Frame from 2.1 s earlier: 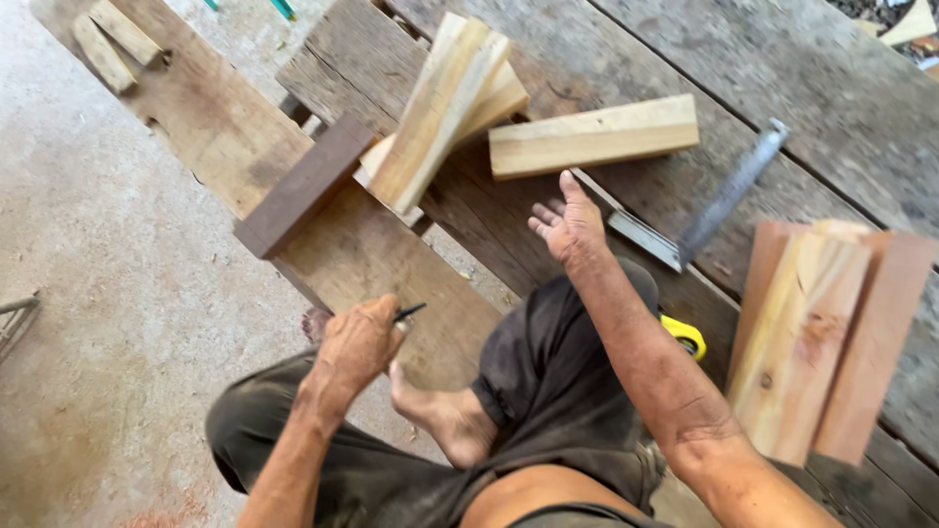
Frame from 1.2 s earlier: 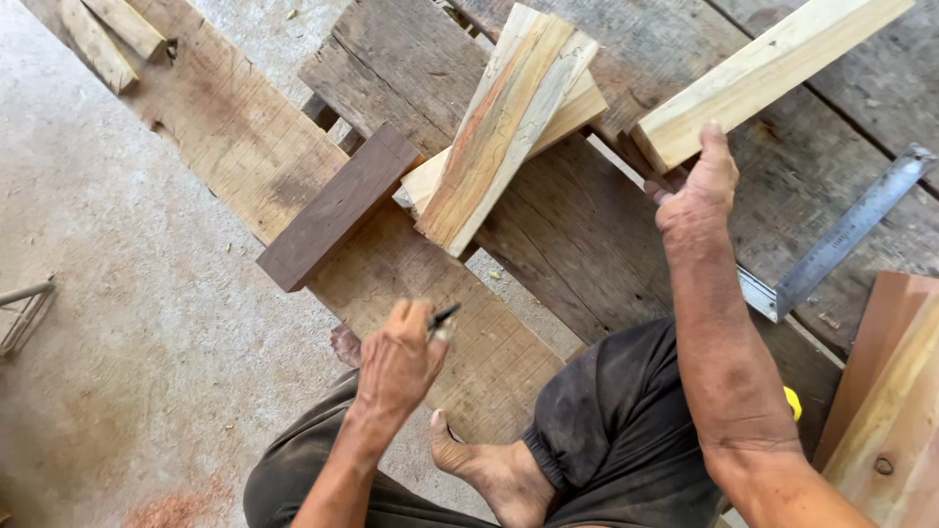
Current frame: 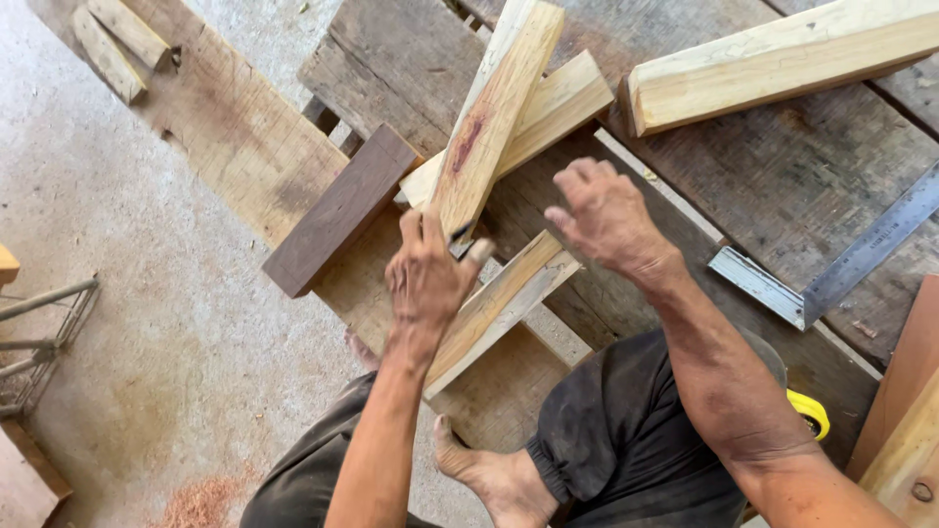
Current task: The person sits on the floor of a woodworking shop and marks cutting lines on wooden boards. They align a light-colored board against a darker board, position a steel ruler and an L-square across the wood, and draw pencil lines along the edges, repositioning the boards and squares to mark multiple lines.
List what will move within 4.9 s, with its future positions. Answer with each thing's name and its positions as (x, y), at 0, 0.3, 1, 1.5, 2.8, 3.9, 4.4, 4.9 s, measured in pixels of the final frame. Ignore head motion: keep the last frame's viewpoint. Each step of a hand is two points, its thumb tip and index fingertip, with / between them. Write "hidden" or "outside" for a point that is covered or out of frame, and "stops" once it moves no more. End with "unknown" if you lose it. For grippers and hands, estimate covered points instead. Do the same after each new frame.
black marking pen: (458, 233) (469, 166) (646, 89) (489, 148) (364, 244) (390, 322) (375, 372) (383, 379)
dark brown board: (342, 210) (342, 210) (342, 210) (342, 210) (382, 197) (462, 244) (427, 286) (418, 279)
light board with orange and grey streaks: (499, 312) (499, 312) (499, 312) (489, 305) (495, 297) (493, 282) (465, 318) (466, 315)
light board with red stain: (491, 120) (494, 88) (754, 42) (710, 76) stops
pale cream board: (536, 117) (536, 117) (536, 117) (528, 106) (503, 108) (503, 108) hidden hidden
left hand: (490, 245)/(432, 217) (498, 186)/(441, 156) (675, 114)/(620, 57) (507, 185)/(473, 139) (398, 265)/(344, 243) (421, 320)/(403, 301) (399, 364)/(387, 349) (406, 369)/(391, 358)
right hand: (554, 206)/(566, 176) (550, 215)/(562, 190) (542, 204)/(546, 182) (549, 228)/(557, 209) (553, 230)/(569, 230) (562, 226)/(575, 219) (522, 251)/(527, 230) (532, 262)/(522, 230)

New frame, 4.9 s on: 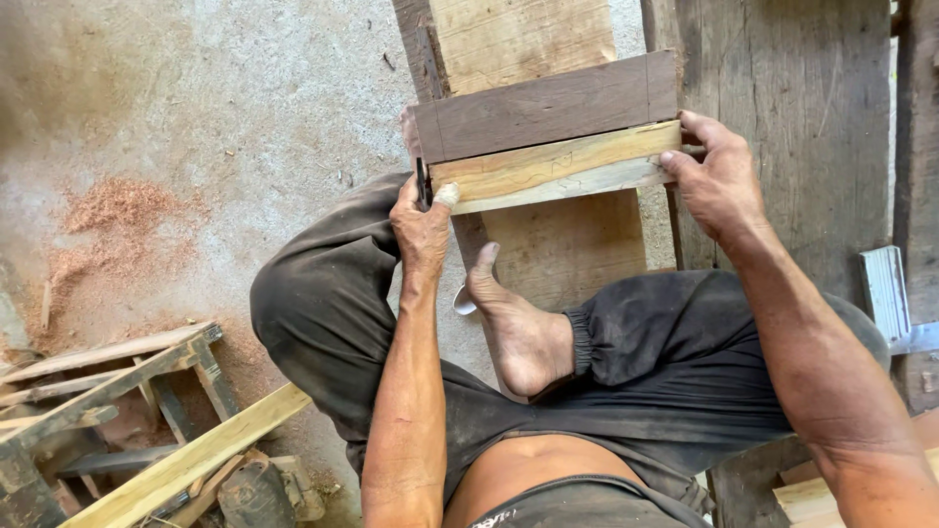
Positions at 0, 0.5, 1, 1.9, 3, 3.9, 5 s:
black marking pen: (421, 183) (415, 172) (422, 168) (418, 165) (426, 162) (402, 145) (570, 278)
light board with orange and grey streaks: (555, 167) (552, 159) (562, 150) (559, 148) (564, 145) stops
steel L-square: (902, 334) (902, 334) (902, 334) (902, 334) (902, 334) outside (625, 175)
left hand: (453, 188)/(439, 167) (446, 174)/(432, 154) (455, 170)/(443, 145) (452, 165)/(440, 146) (452, 158)/(445, 148) (435, 149)/(427, 139) (584, 203)/(617, 209)
right hand: (662, 153)/(672, 111) (662, 147)/(673, 104) (677, 138)/(691, 99) (673, 129)/(689, 95) (676, 122)/(692, 88) (854, 235)/(921, 205) (669, 296)/(709, 242)

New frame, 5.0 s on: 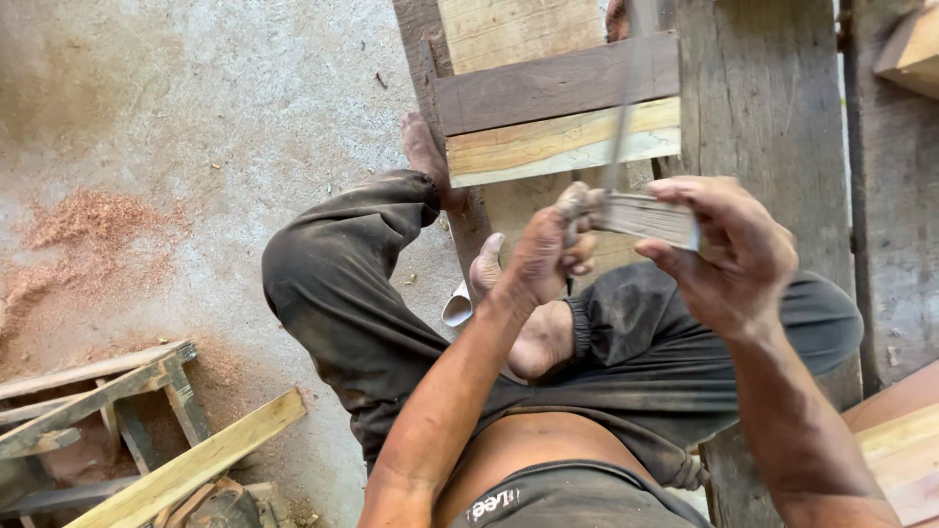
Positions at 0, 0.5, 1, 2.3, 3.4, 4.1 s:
black marking pen: (568, 264) (478, 207) (474, 208) (472, 212) (437, 191) (448, 266)
light board with orange and grey streaks: (563, 141) (563, 141) (587, 157) (584, 159) stops
steel L-square: (616, 169) (488, 137) (487, 137) stops
left hand: (581, 192)/(609, 200) (503, 200)/(502, 200) (501, 198)/(500, 210) (493, 203)/(498, 210) (448, 181)/(445, 171) (470, 246)/(468, 243)
right hand: (662, 267)/(698, 213) (552, 243)/(551, 143) (549, 232)/(507, 173) (539, 235)/(502, 183) (536, 235)/(499, 185) (530, 235)/(496, 186)

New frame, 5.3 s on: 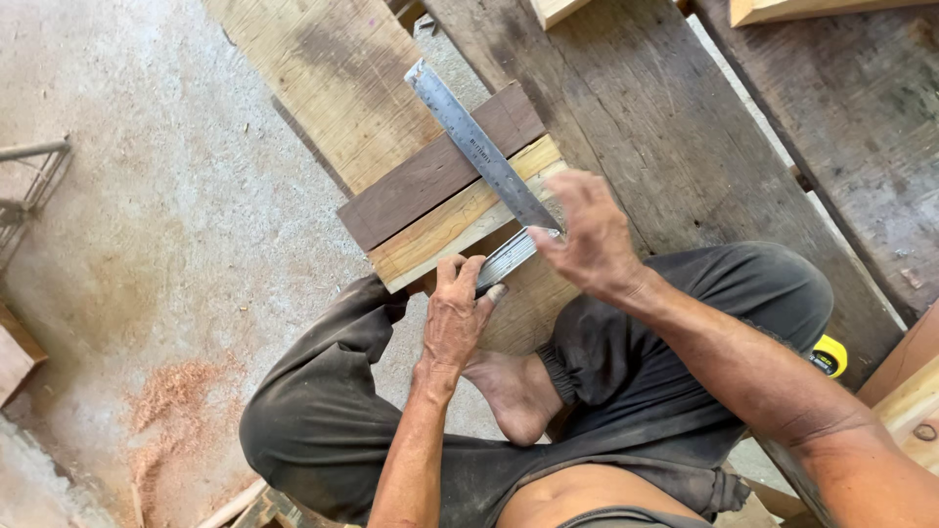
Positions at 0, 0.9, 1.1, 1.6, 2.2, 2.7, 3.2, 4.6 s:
black marking pen: hidden (476, 269) (472, 269) (468, 272) (467, 272) (467, 272) (467, 272) (485, 115)
steel L-square: (494, 169) (500, 152) (499, 152) (499, 150) (497, 150) (498, 150) (496, 150) (515, 173)
left hand: (502, 294)/(484, 258) (484, 281)/(474, 244) (485, 281)/(473, 245) (481, 284)/(470, 247) (486, 282)/(472, 249) (487, 281)/(472, 249) (481, 284)/(472, 250) (508, 123)/(504, 125)
right hand: (531, 235)/(545, 184) (504, 261)/(489, 236) (505, 259)/(492, 238) stops

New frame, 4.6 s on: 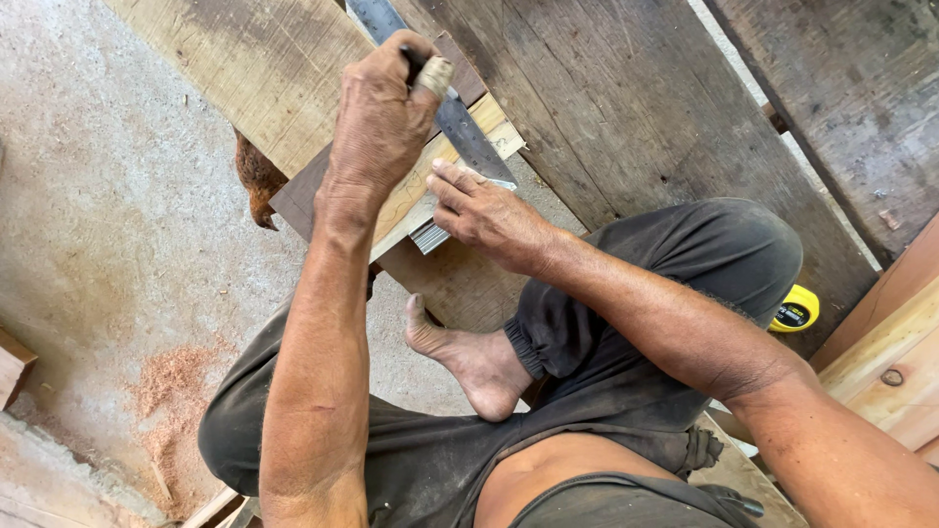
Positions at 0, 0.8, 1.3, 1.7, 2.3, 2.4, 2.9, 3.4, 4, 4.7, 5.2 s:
black marking pen: (415, 66) (333, 215) (323, 260) (294, 284) (150, 135) (133, 109) outside (451, 86) (358, 254) (327, 258) (321, 260)
light board with orange and grey streaks: (418, 179) (418, 179) (415, 177) (397, 195) (254, 23) (262, 44) stops
pale cream board: hidden hidden hidden outside outside outside outside outside (417, 186) (365, 196) (370, 191)
steel L-square: (462, 129) (439, 117) (447, 102) (533, 73) (577, 107) (587, 117) (599, 144) (605, 132) (616, 103) stops
left hand: (442, 73)/(439, 75) (346, 203)/(348, 193) (344, 230)/(345, 238) (334, 272)/(330, 262) (149, 86)/(180, 117) (171, 96)/(151, 117) outside (507, 116)/(433, 68) (396, 257)/(338, 222) (355, 241)/(308, 212) (357, 239)/(291, 214)
right hand: (457, 227)/(441, 211) (448, 244)/(436, 227) (450, 245)/(437, 228) (443, 220)/(442, 193) (493, 213)/(487, 196) (501, 223)/(493, 200) (513, 251)/(495, 210) (515, 236)/(515, 202) (513, 145)/(538, 76) (507, 129)/(508, 63) (511, 121)/(508, 63)

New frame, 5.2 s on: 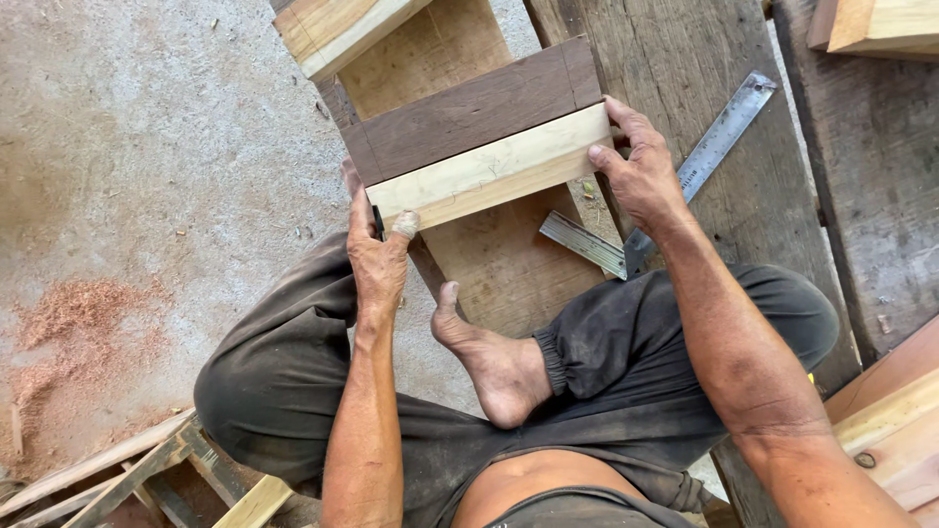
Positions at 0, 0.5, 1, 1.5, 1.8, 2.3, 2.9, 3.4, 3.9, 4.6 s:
black marking pen: (377, 223) (381, 225) (380, 222) (382, 222) (381, 223) (381, 222) (348, 236) (481, 335) (436, 281) (430, 271)
steel L-square: (697, 169) (697, 169) (697, 169) (697, 169) (697, 169) (697, 169) (693, 180) (508, 205) (421, 180) (409, 167)
left hand: (418, 214)/(364, 168) (422, 217)/(379, 179) (419, 214)/(379, 179) (422, 214)/(376, 178) (422, 216)/(382, 179) (422, 217)/(369, 184) (366, 219)/(352, 210) (489, 252)/(505, 254) (444, 254)/(447, 245) (442, 243)/(440, 237)
right hand: (591, 150)/(604, 99) (595, 141)/(605, 92) (597, 140)/(602, 90) (603, 136)/(604, 91) (604, 135)/(603, 91) (602, 147)/(623, 116) (571, 254)/(582, 222) (526, 294)/(514, 259) (514, 274)/(490, 227) (497, 248)/(443, 207)

